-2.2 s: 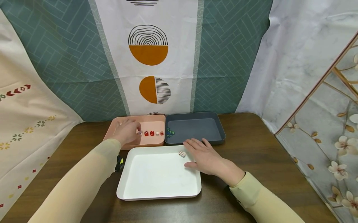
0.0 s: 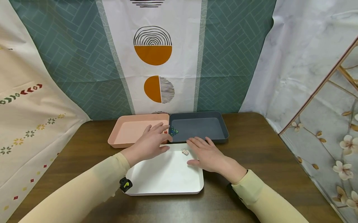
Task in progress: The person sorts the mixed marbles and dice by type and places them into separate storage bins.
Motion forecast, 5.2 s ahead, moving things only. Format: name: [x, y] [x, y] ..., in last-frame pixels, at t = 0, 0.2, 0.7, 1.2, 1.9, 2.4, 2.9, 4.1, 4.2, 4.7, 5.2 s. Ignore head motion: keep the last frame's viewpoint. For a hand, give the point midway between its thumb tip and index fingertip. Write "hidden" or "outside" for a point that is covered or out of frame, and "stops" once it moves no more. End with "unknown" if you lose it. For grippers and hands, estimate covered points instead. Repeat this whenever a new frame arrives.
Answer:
small white die: [184, 151] [184, 151] [184, 151] [184, 151] [183, 152] [179, 152] [178, 154] [175, 154] [174, 154] [170, 152] [165, 148]
left hand: [168, 146] [171, 148] [178, 153] [182, 153] [183, 155] [180, 155] [177, 156] [173, 158] [172, 157] [167, 154] [161, 151]

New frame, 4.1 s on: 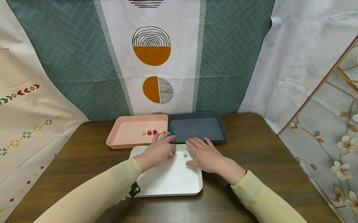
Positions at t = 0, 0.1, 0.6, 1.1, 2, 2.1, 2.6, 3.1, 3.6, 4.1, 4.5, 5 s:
small white die: [174, 155] [173, 155] [169, 152] [163, 149] [149, 141] [147, 139] [138, 136] [137, 134] stops
left hand: [172, 159] [171, 158] [166, 155] [160, 151] [145, 143] [143, 142] [135, 138] [135, 135] [135, 133] stops

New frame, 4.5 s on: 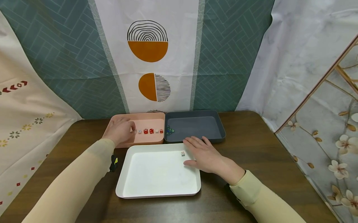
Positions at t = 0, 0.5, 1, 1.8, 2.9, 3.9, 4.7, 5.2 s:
left hand: [131, 132] [132, 131] [135, 128] [150, 131] [172, 147] [179, 155] [179, 159] [178, 159]

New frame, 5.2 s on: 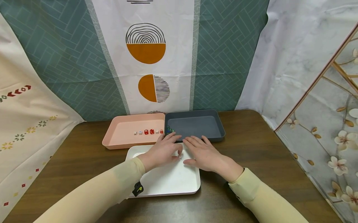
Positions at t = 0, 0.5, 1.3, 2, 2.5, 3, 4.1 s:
small white die: [181, 156] [181, 157] [173, 152] [156, 143] [143, 136] [132, 132] [130, 132]
left hand: [177, 159] [177, 158] [170, 155] [152, 146] [139, 138] [130, 134] [126, 134]

